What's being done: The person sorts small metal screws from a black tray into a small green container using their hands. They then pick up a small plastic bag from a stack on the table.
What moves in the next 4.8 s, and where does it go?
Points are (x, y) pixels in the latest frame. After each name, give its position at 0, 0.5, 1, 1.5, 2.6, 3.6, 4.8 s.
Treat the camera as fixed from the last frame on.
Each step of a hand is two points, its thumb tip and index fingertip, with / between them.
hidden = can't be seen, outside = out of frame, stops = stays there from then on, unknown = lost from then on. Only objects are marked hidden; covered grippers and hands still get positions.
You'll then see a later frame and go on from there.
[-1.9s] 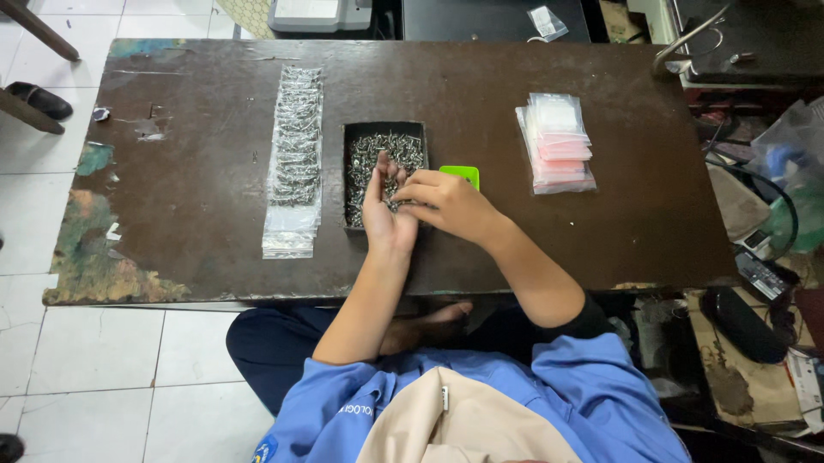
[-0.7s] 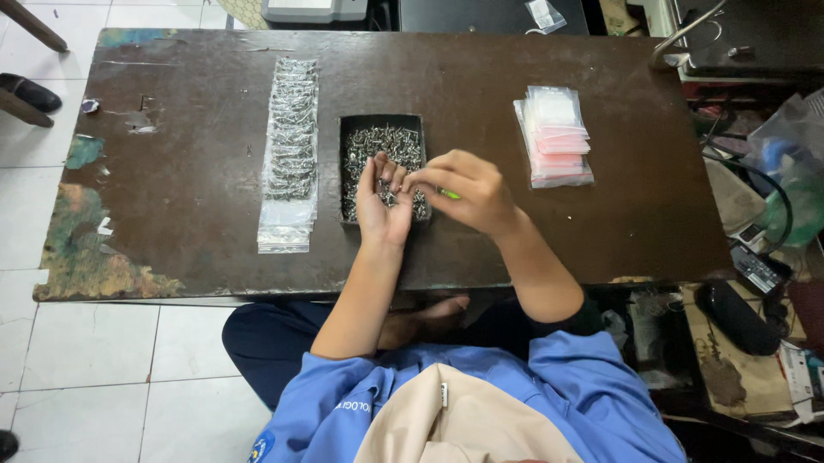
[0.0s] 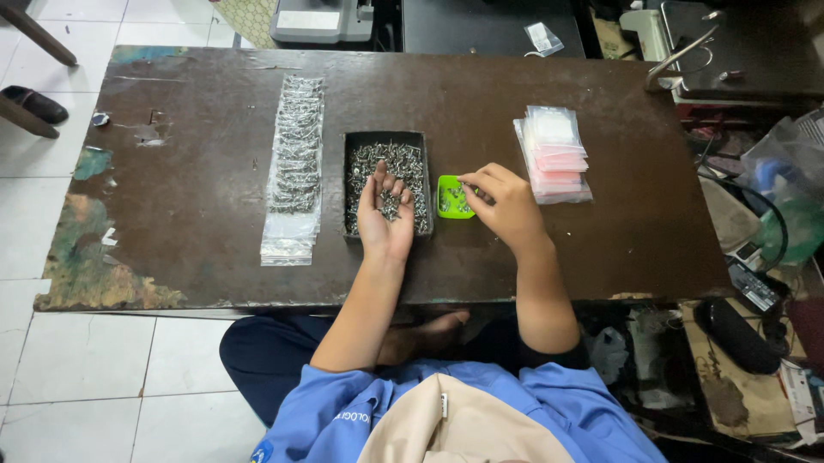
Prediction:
right hand: (465, 188)/(460, 182) (469, 185)/(462, 170) (469, 187)/(460, 180) (465, 191)/(460, 183) (391, 195)/(389, 199) (422, 172)/(424, 169) (452, 170)/(452, 163)

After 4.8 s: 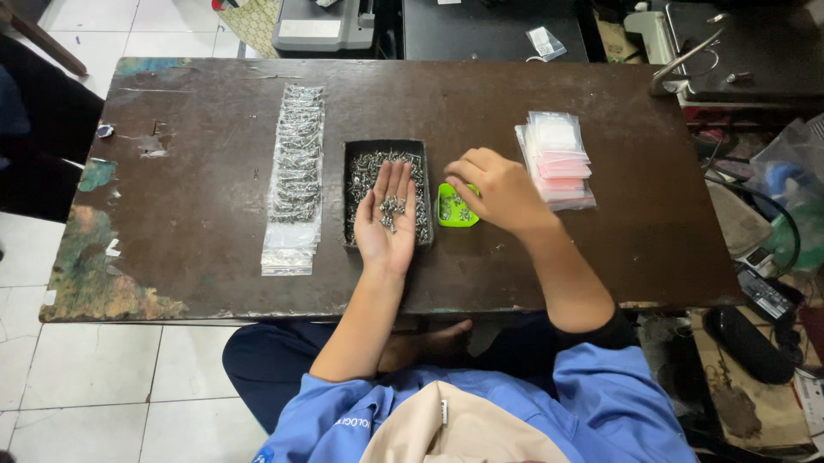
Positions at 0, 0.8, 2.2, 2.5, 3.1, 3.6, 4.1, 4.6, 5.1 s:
right hand: (450, 180)/(450, 173) (401, 199)/(390, 199) (405, 195)/(403, 186) (462, 171)/(463, 162) (467, 193)/(465, 187) (469, 198)/(468, 196) (475, 195)/(468, 192) (468, 195)/(457, 187) (407, 218)/(384, 194)

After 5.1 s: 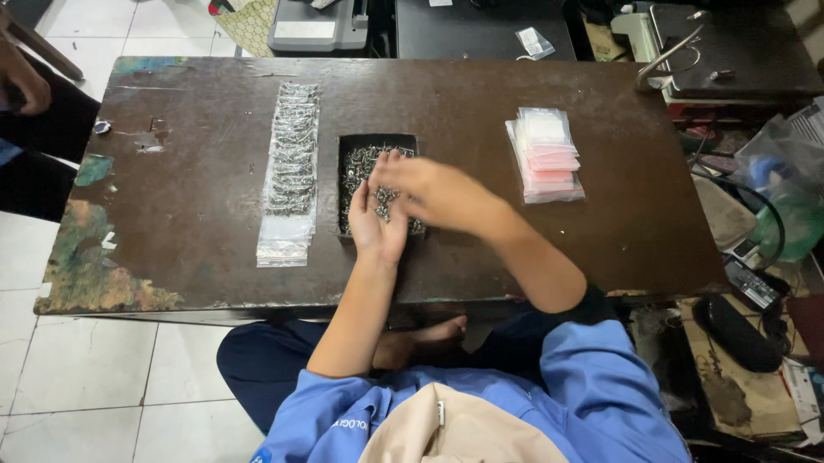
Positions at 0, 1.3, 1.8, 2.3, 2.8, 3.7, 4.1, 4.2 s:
right hand: (398, 204)/(376, 181) (466, 176)/(459, 181) (452, 193)/(451, 190) (453, 189)/(452, 188) (466, 175)/(462, 169) (391, 191)/(388, 188) (410, 176)/(404, 168) (444, 166)/(442, 158)

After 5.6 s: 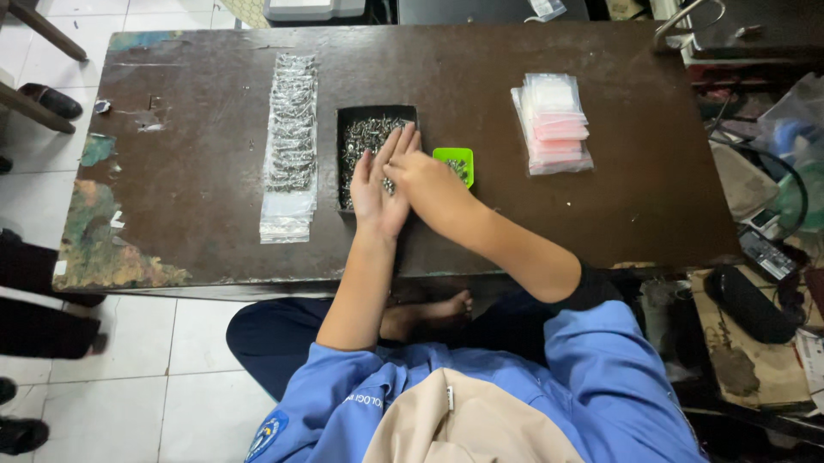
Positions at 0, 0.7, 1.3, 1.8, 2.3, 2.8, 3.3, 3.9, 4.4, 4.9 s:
handful of small metal screws: (388, 184) (386, 175) (385, 176) (384, 178) (379, 185) (390, 179) (374, 172) hidden hidden hidden
left hand: (370, 151)/(399, 130) (369, 151)/(388, 125) (370, 153)/(388, 127) (368, 154)/(386, 126) (357, 153)/(381, 126) (373, 152)/(391, 125) (354, 153)/(365, 129) (398, 133)/(384, 160) (403, 142)/(395, 148) (405, 140)/(405, 137)
right hand: (397, 179)/(383, 180) (402, 153)/(397, 137) (466, 143)/(450, 126) (461, 135)/(447, 127) (389, 186)/(370, 171) (386, 170)/(382, 166) (422, 148)/(421, 137) (449, 163)/(439, 142) (485, 149)/(475, 127) (556, 126)/(550, 121)

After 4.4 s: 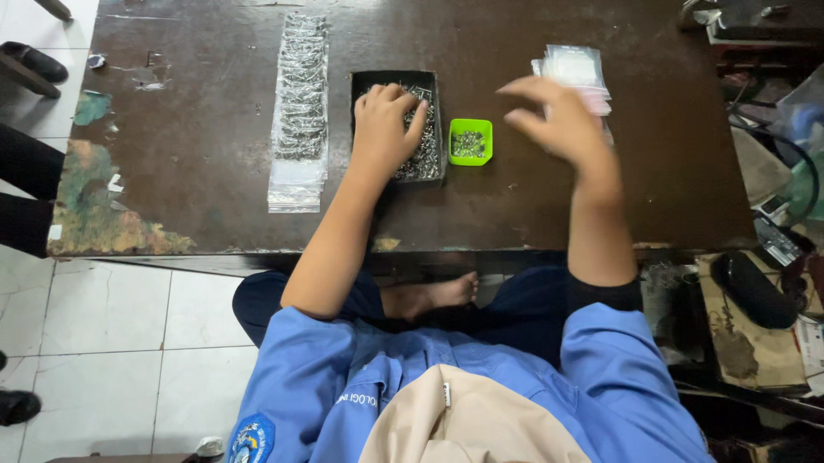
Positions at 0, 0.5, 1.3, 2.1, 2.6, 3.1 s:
small clear plastic zip bag: hidden (574, 75) (615, 50) (477, 50) (460, 81) (447, 93)
left hand: (425, 106)/(416, 113) (429, 102)/(428, 101) (423, 93)/(429, 98) (469, 97)/(468, 90) (461, 104)/(464, 105) (460, 121)/(442, 128)
right hand: (512, 116)/(502, 93) (582, 98)/(575, 92) (635, 46)/(637, 40) (465, 101)/(470, 94) (478, 102)/(485, 101) (475, 109)/(464, 113)

